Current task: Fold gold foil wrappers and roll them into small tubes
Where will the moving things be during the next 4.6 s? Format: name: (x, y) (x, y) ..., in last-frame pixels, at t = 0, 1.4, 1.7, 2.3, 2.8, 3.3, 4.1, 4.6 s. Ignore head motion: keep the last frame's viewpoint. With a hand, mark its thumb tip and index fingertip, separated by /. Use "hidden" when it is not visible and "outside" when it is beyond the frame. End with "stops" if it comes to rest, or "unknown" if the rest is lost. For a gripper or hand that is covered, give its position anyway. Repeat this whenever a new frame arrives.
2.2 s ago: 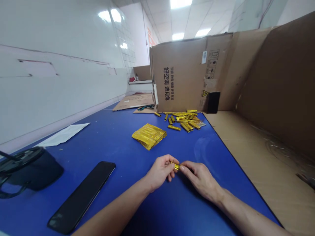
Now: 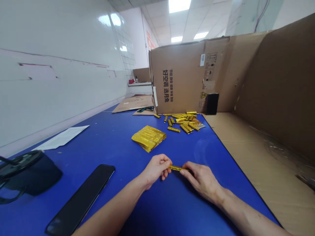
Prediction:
left hand: (174, 161)/(171, 164) (173, 163)/(173, 163) (176, 163)/(174, 165) (175, 163)/(176, 161) (172, 155)/(172, 164) (181, 170)/(179, 163) (173, 159)/(172, 159) (175, 162)/(173, 158)
right hand: (182, 169)/(182, 174) (181, 169)/(179, 169) (182, 165)/(182, 174) (181, 164)/(185, 169) (182, 165)/(185, 167) (183, 162)/(187, 165) (187, 157)/(187, 164) (180, 172)/(177, 165)

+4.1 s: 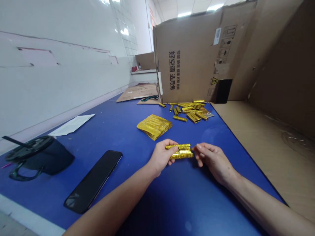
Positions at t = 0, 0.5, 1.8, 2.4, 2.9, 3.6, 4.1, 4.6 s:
gold foil wrapper: (181, 151) (182, 157) (185, 166) (185, 159) (184, 163) (185, 166) (187, 164) (188, 161)
left hand: (180, 147)/(179, 147) (182, 150)/(179, 146) (185, 151)/(182, 151) (183, 154)/(182, 146) (182, 155)/(181, 145) (180, 160)/(181, 144) (182, 166)/(183, 142) (184, 169)/(186, 143)
right hand: (196, 145)/(195, 152) (187, 159)/(184, 153) (185, 157)/(188, 166) (188, 152)/(189, 161) (185, 156)/(184, 160) (184, 161)/(185, 165) (186, 160)/(184, 159) (188, 154)/(191, 154)

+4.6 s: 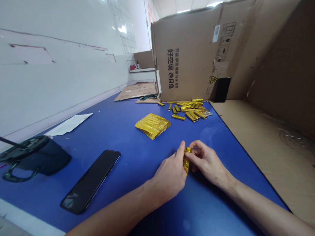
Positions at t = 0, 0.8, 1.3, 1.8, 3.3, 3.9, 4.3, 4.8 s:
gold foil wrapper: (187, 160) (190, 159) (189, 157) (190, 157) (189, 156) (188, 158) (187, 154) (187, 152)
left hand: (182, 168)/(184, 142) (184, 169)/(190, 145) (186, 163)/(191, 147) (182, 169)/(192, 146) (188, 161)/(193, 154) (184, 162)/(190, 150) (186, 158)/(189, 150) (185, 151)/(182, 144)
right hand: (186, 153)/(189, 153) (191, 147)/(193, 148) (191, 147)/(193, 147) (191, 147)/(195, 147) (190, 147)/(193, 149) (187, 152)/(190, 155) (192, 147)/(196, 153) (192, 148)/(191, 146)

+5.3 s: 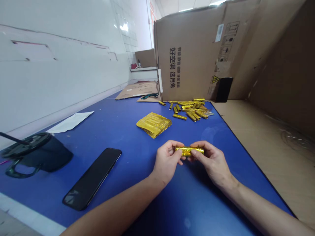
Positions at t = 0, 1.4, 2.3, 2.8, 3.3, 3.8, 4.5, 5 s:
gold foil wrapper: (189, 151) (186, 153) (187, 155) (186, 155) (186, 156) (186, 158) (182, 158) (185, 154)
right hand: (192, 151)/(192, 148) (189, 153)/(186, 152) (190, 151)/(187, 154) (190, 152)/(188, 155) (190, 153)/(187, 154) (188, 158)/(183, 156) (186, 159)/(182, 155) (187, 157)/(184, 152)

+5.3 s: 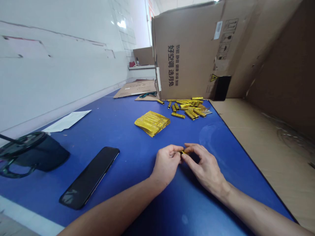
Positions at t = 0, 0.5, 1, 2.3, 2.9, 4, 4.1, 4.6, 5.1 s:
right hand: (185, 155)/(184, 154) (186, 153)/(182, 152) (187, 154)/(183, 153) (186, 154)/(186, 150) (183, 157)/(177, 156) (186, 153)/(185, 156) (186, 154)/(184, 157) (185, 155)/(179, 155) (187, 152)/(182, 153)

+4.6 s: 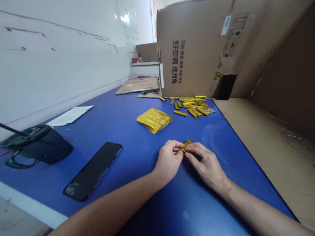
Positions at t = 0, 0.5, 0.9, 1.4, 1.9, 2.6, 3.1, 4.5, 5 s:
gold foil wrapper: (186, 146) (185, 147) (185, 146) (184, 146) (184, 145) (189, 148) (190, 152) (194, 149) (192, 150)
left hand: (181, 152)/(185, 147) (181, 154)/(185, 146) (181, 152)/(183, 144) (183, 150)/(182, 148) (181, 152)/(182, 146) (187, 150)/(187, 146) (186, 151)/(190, 149) (190, 159)/(197, 147) (183, 154)/(192, 149)
right hand: (187, 153)/(182, 152) (189, 150)/(184, 151) (190, 149)/(185, 150) (189, 150)/(184, 152) (186, 153)/(182, 153) (189, 146)/(191, 144) (189, 147)/(190, 147) (192, 145)/(197, 143) (191, 146)/(196, 145)

